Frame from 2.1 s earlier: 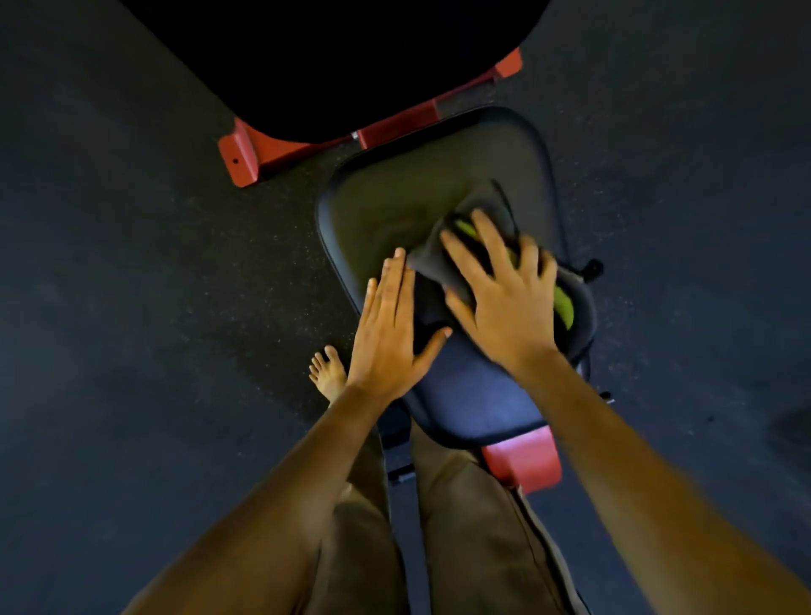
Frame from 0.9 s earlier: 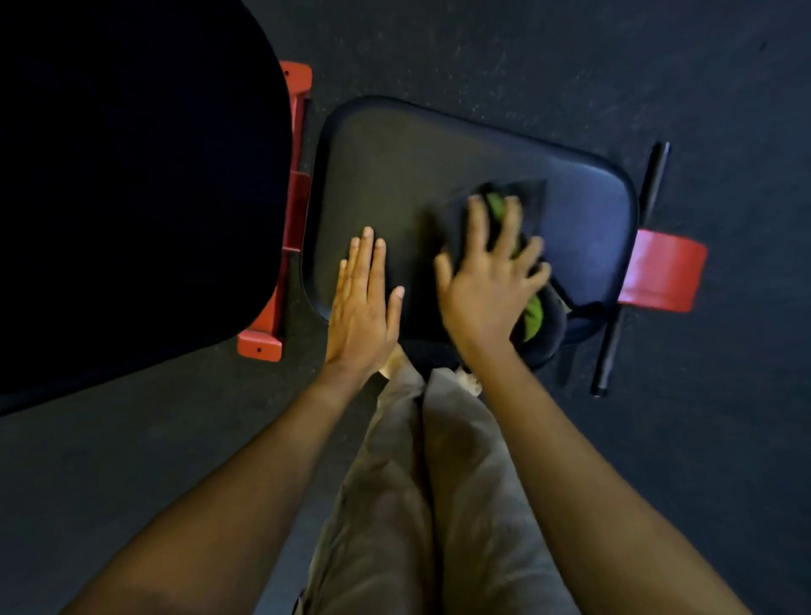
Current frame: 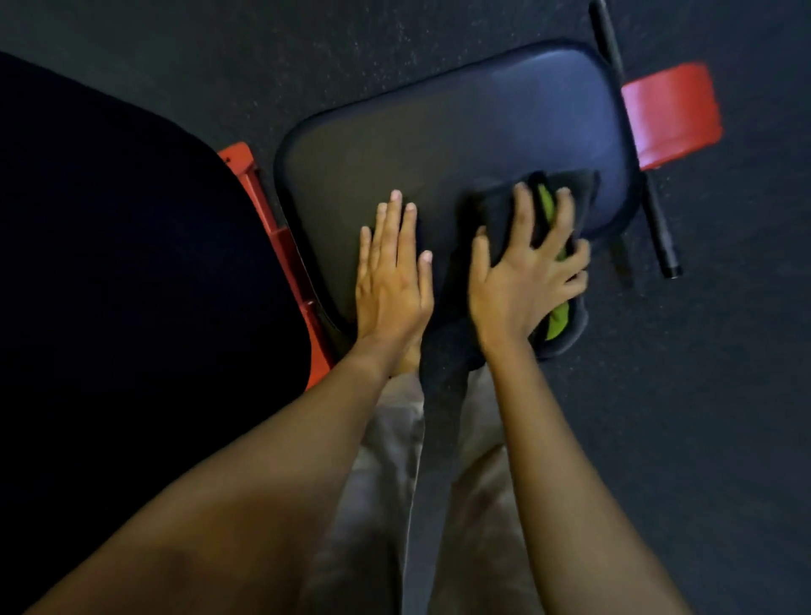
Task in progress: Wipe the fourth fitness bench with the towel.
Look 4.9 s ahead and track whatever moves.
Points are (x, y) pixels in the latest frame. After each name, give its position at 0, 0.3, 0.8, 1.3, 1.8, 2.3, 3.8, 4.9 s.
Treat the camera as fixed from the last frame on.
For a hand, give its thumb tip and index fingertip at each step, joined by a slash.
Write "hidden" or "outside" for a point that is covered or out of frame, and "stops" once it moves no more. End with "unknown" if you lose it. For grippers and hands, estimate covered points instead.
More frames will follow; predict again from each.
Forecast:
gray and green towel: (532, 254) (508, 291) (508, 298) (524, 291) (469, 318) (525, 291) (623, 181) (577, 215)
left hand: (423, 247)/(404, 202) (430, 264)/(413, 209) (432, 264)/(414, 211) (431, 263)/(413, 212) (433, 262)/(413, 212) (436, 261)/(419, 209) (506, 174)/(477, 129) (442, 236)/(401, 201)
right hand: (482, 231)/(522, 189) (481, 265)/(524, 247) (513, 255)/(563, 261) (527, 253)/(583, 263) (462, 290)/(529, 291) (523, 251)/(585, 247) (567, 206)/(570, 142) (522, 264)/(497, 206)

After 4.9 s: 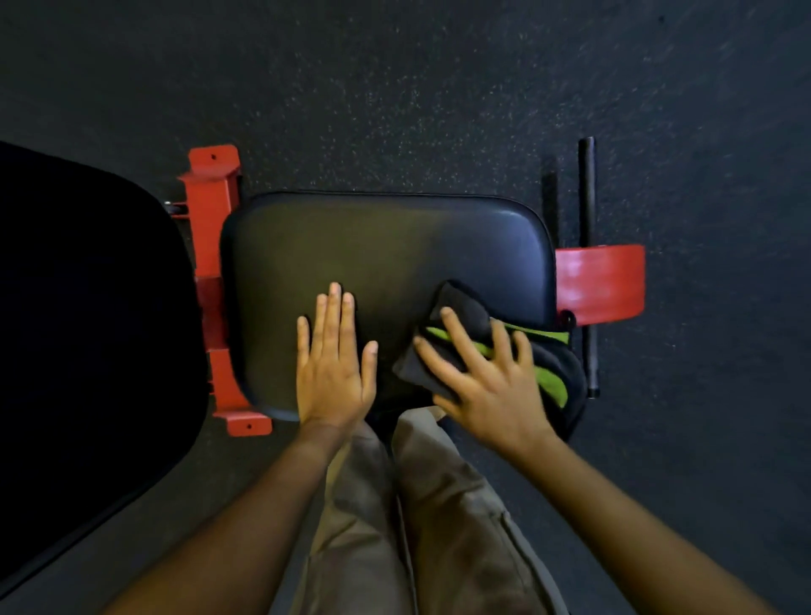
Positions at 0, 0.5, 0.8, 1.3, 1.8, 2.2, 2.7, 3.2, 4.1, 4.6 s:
gray and green towel: (492, 360) (489, 361) (474, 261) (472, 305) (434, 296) (459, 297) (462, 342) (411, 316) (319, 304) (322, 313)
left hand: (369, 338)/(341, 293) (368, 337)/(341, 293) (368, 337)/(342, 294) (368, 338)/(343, 293) (372, 348)/(335, 319) (394, 403)/(340, 400) (307, 420)/(326, 396) (301, 415)/(325, 372) (320, 381)/(281, 418) (354, 378)/(304, 412)
right hand: (435, 384)/(424, 330) (429, 385)/(416, 334) (410, 241)/(430, 187) (417, 283)/(433, 232) (383, 323)/(384, 256) (430, 343)/(385, 308) (441, 401)/(402, 380) (389, 365)/(354, 339) (288, 353)/(255, 325) (288, 356)/(260, 327)

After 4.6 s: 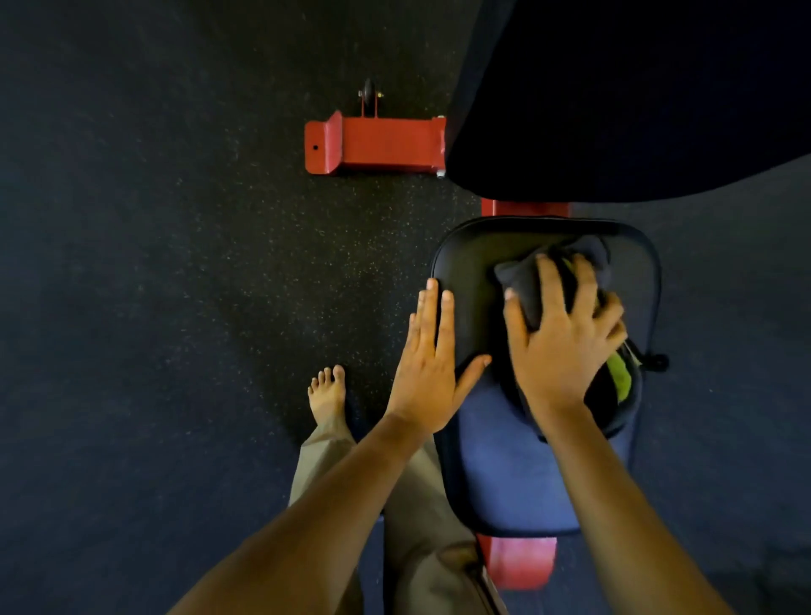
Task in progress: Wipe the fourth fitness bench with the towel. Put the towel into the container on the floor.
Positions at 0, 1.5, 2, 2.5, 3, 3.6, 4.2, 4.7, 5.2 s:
gray and green towel: (568, 332) (655, 287) (656, 317) (629, 478) (521, 524) (520, 528) outside hidden hidden
left hand: (487, 350)/(445, 289) (590, 344)/(585, 293) (587, 346)/(582, 293) (559, 395)/(560, 349) (480, 426)/(496, 386) (473, 424)/(499, 387) outside/(479, 518) unknown
right hand: (517, 286)/(546, 258) (637, 234)/(656, 201) (637, 256)/(671, 222) (631, 415)/(674, 400) (494, 465)/(555, 474) (486, 484)/(535, 465) outside unknown

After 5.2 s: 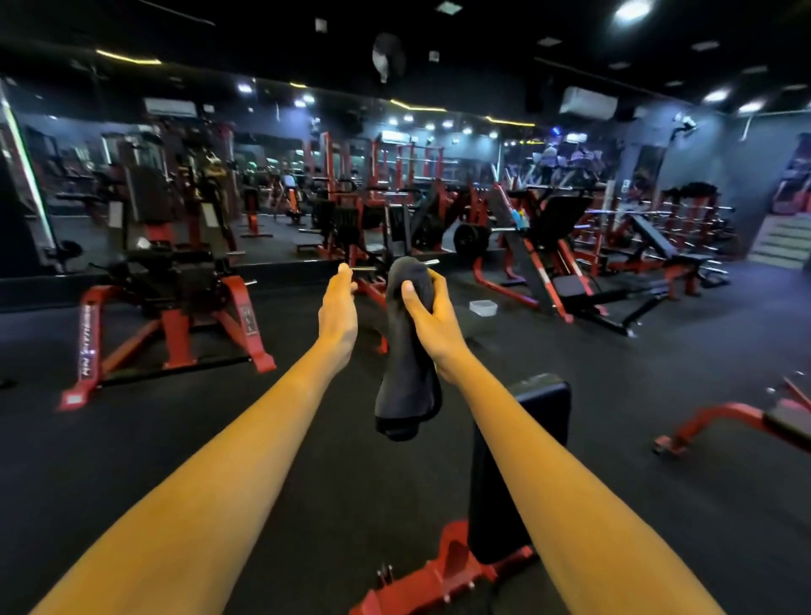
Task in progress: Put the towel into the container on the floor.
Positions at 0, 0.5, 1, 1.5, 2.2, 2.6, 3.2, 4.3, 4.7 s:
gray and green towel: (408, 349) (299, 297) (330, 255) (376, 243) (463, 239) (492, 237) (532, 233) (523, 236) (511, 241)
left hand: (344, 267)/(355, 270) (258, 234)/(271, 240) (301, 214)/(311, 219) (360, 215)/(367, 220) (451, 218)/(456, 222) (480, 220)/(485, 223) (522, 220)/(526, 223) (509, 229)/(509, 232) (498, 237)/(497, 241)
right hand: (402, 282)/(412, 269) (292, 249)/(301, 240) (327, 223)/(334, 220) (377, 220)/(383, 217) (465, 222)/(472, 221) (494, 222)/(499, 220) (535, 221)/(538, 219) (521, 228)/(521, 228) (506, 235)/(504, 235)

